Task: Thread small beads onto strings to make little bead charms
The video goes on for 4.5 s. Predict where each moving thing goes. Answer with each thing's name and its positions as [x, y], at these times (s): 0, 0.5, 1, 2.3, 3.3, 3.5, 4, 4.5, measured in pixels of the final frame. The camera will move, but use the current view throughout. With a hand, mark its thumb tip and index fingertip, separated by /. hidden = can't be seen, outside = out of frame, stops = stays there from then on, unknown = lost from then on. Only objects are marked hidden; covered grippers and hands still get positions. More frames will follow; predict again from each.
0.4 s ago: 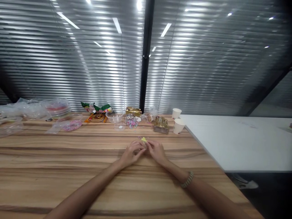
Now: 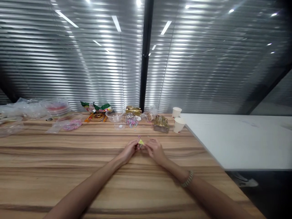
small yellow charm piece: [141, 142] [140, 145] [140, 145] [148, 144] [149, 141] [149, 141] [151, 139] [148, 142]
left hand: [139, 141]/[139, 145] [140, 141]/[141, 142] [135, 137]/[135, 137] [141, 144]/[143, 140] [139, 143]/[143, 140] [141, 145]/[144, 142] [144, 154]/[150, 148] [141, 147]/[143, 145]
right hand: [146, 146]/[142, 147] [145, 147]/[141, 146] [147, 146]/[141, 147] [147, 139]/[149, 144] [145, 142]/[144, 142] [144, 143]/[144, 140] [148, 139]/[147, 138] [144, 144]/[143, 145]

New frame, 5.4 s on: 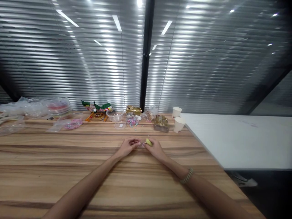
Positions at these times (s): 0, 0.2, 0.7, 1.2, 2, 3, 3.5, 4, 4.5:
small yellow charm piece: [148, 142] [150, 140] [147, 144] [149, 143] [147, 140] [141, 144] [144, 139] [146, 137] [142, 142]
left hand: [141, 144]/[142, 142] [141, 143]/[142, 142] [142, 145]/[143, 140] [142, 147]/[144, 149] [140, 143]/[141, 139] [143, 149]/[145, 142] [143, 144]/[147, 146] [145, 149]/[149, 150] [140, 141]/[140, 145]
right hand: [144, 144]/[146, 146] [147, 140]/[146, 142] [143, 145]/[142, 146] [145, 144]/[144, 146] [144, 141]/[141, 144] [143, 145]/[139, 146] [146, 140]/[146, 145] [147, 138]/[148, 144] [144, 144]/[142, 147]

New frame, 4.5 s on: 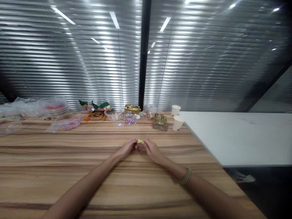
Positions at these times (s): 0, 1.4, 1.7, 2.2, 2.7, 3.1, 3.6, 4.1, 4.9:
left hand: [139, 140]/[138, 144] [140, 142]/[141, 140] [138, 140]/[137, 138] [137, 138]/[136, 135] [137, 138]/[136, 138] [137, 138]/[136, 137] [137, 137]/[140, 138] stops
right hand: [142, 143]/[141, 146] [141, 143]/[138, 142] [142, 141]/[141, 138] stops

